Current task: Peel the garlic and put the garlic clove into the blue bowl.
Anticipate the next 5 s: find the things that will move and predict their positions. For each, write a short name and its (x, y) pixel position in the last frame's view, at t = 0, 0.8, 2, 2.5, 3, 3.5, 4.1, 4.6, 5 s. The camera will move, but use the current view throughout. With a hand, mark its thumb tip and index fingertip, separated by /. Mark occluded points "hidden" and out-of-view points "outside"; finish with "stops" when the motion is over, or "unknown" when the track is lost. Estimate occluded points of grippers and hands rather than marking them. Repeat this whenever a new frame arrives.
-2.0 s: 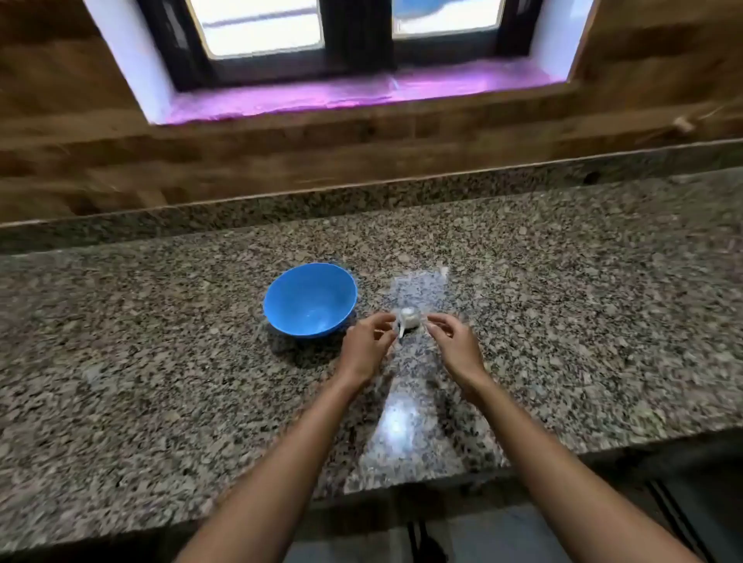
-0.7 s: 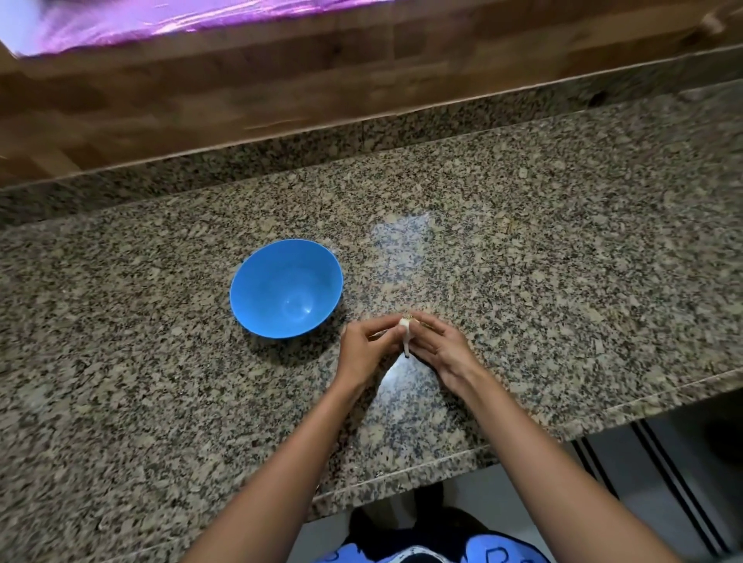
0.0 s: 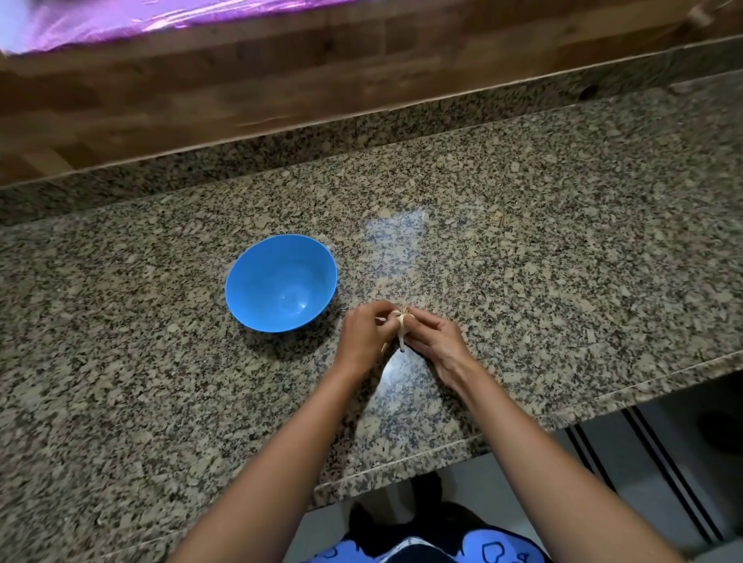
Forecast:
white garlic bulb: (403, 320) (407, 314) (422, 326) stops
small garlic clove: hidden (375, 326) (365, 362) (365, 361) (364, 356) (342, 358) (358, 356) stops
left hand: (395, 315)/(397, 313) (372, 329)/(375, 318) (358, 358)/(358, 355) (358, 358)/(356, 359) (365, 361)/(362, 351) (345, 365)/(347, 356) (353, 359)/(355, 350) stops
right hand: (401, 320)/(401, 310) (392, 313)/(391, 295) (365, 358)/(378, 357) (368, 351)/(373, 353) (366, 355)/(364, 358) (374, 351)/(372, 354) (358, 362)/(351, 365) (359, 362)/(352, 370) (362, 359)/(357, 359)

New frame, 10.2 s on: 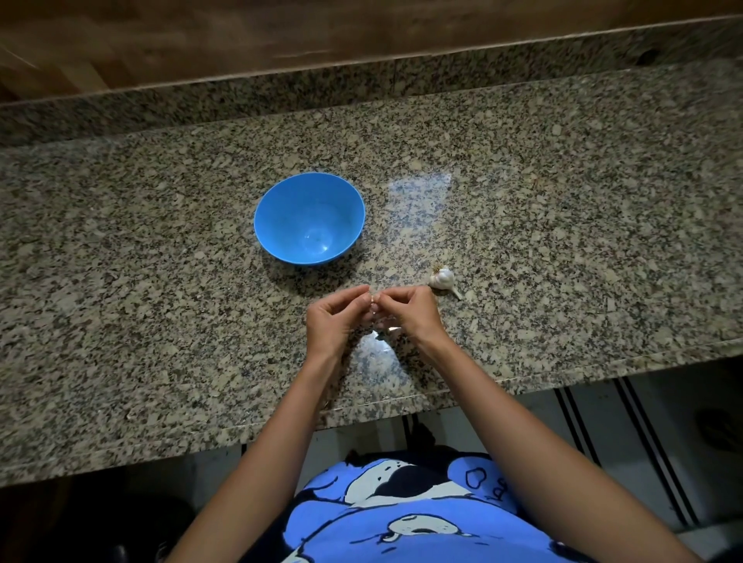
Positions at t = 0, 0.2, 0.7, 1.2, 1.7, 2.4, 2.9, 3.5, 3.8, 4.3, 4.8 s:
small garlic clove: (373, 298) (373, 300) (369, 301) (372, 298) (373, 314) hidden hidden hidden hidden hidden hidden
papery garlic skin scraps: hidden hidden hidden hidden (382, 301) (392, 305) (379, 308) (400, 317) (431, 318) (404, 334) (377, 333)
left hand: (370, 302)/(368, 289) (369, 302)/(370, 292) (369, 305)/(370, 294) (371, 303)/(369, 295) (339, 305)/(332, 288) (372, 313)/(373, 310) (372, 306)/(381, 302) (390, 306)/(399, 293) (393, 318)/(381, 283) (356, 321)/(360, 310) (362, 323)/(366, 311)
right hand: (374, 299)/(367, 303) (374, 299)/(367, 302) (366, 303)/(366, 303) (367, 302)/(366, 305) (383, 296)/(380, 296) (393, 302)/(389, 291) (382, 298)/(375, 298) (399, 295)/(387, 302) (424, 301)/(417, 304) (391, 321)/(390, 322) (376, 326)/(374, 323)

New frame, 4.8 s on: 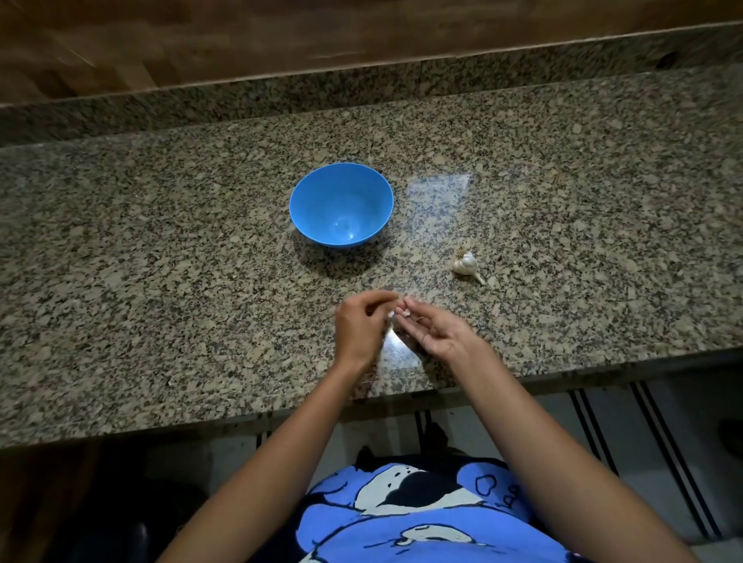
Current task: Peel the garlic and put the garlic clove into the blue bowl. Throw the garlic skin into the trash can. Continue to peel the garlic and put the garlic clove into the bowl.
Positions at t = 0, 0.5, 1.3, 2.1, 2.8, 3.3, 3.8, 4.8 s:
papery garlic skin scraps: (404, 312) (404, 319) (342, 371) outside outside (106, 550) hidden hidden
left hand: (389, 302)/(393, 291) (374, 339)/(348, 306) (297, 376)/(296, 367) outside outside outside outside (328, 309)/(327, 299)
right hand: (402, 305)/(401, 303) (399, 309)/(397, 306) (335, 369)/(331, 367) outside outside (98, 556)/(106, 551) (94, 560)/(94, 557) (402, 308)/(397, 305)

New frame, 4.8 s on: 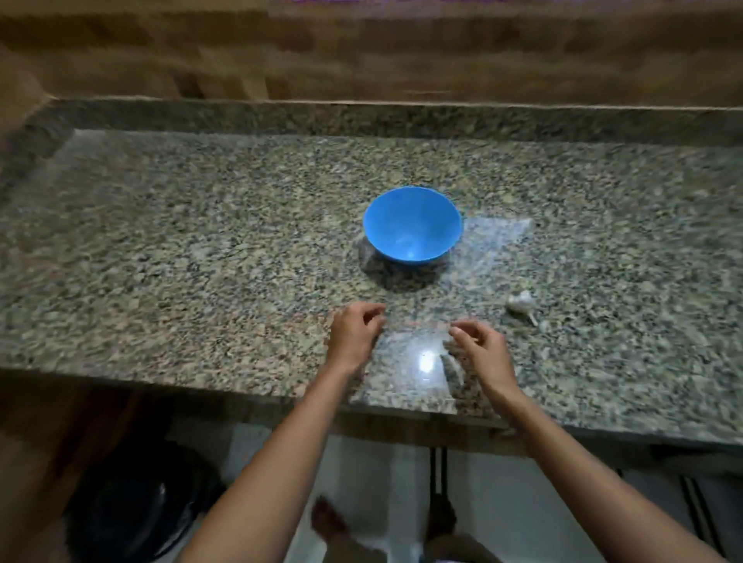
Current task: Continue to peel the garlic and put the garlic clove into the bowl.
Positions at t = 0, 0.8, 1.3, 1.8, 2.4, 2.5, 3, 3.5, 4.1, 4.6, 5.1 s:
white garlic bulb: (521, 304) (521, 304) (524, 302) (480, 324) (475, 324) (476, 323) (486, 317) (497, 318) (506, 314) stops
small garlic clove: hidden (411, 240) (402, 253) stops
small garlic clove: hidden hidden hidden hidden hidden hidden (459, 308) (447, 332) (442, 341) (439, 342) (447, 332)
left hand: (381, 317)/(382, 307) (411, 238)/(415, 240) (538, 308)/(522, 290) (475, 336)/(483, 310) (475, 312)/(470, 314) (480, 313)/(475, 314) (461, 312)/(457, 311) (449, 330)/(448, 325) (435, 340)/(433, 339) (429, 328)/(432, 333) (444, 334)/(447, 330)
right hand: (452, 330)/(448, 327) (484, 304)/(480, 302) (528, 329)/(522, 329) (484, 312)/(470, 306) (476, 315)/(472, 309) (479, 316)/(475, 309) (479, 301)/(485, 303) (472, 316)/(492, 294) (446, 342)/(450, 344) (450, 341)/(449, 343) (448, 334)/(446, 324)

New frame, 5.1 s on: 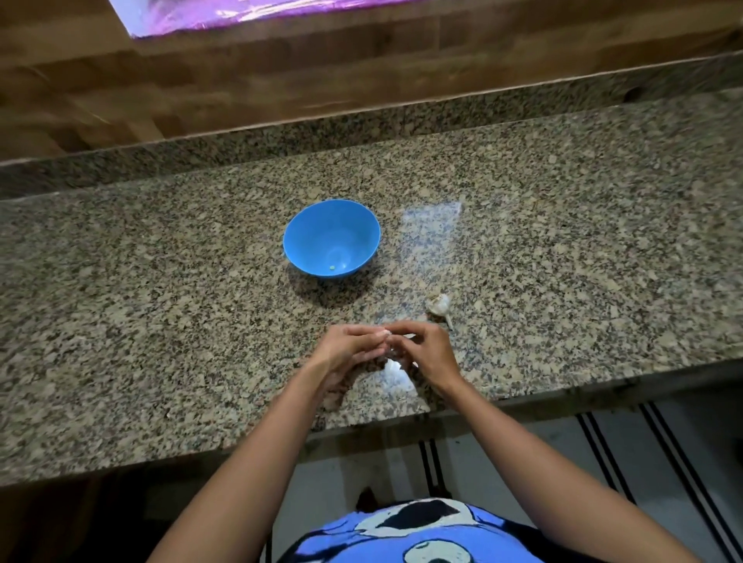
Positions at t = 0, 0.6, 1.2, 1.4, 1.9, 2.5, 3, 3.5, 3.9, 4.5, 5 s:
small garlic clove: (387, 337) (379, 338) (387, 336) (386, 336) (368, 328) (369, 334) (367, 328) (371, 323) (373, 325) (377, 327) (369, 325)
left hand: (383, 340)/(387, 334) (375, 336)/(378, 333) (386, 340)/(389, 333) (381, 337)/(386, 328) (371, 332)/(368, 320) (371, 339)/(370, 328) (370, 334)/(368, 321) (373, 328)/(367, 314) (376, 330)/(370, 315) (376, 328)/(375, 318) (367, 332)/(366, 319)
right hand: (388, 338)/(385, 329) (385, 337)/(382, 335) (384, 338)/(383, 345) (385, 336)/(384, 342) (396, 328)/(391, 343) (389, 333)/(379, 328) (374, 329)/(374, 324) (373, 327)/(374, 319) (373, 324)/(373, 320) (375, 327)/(374, 326) (367, 329)/(368, 327)

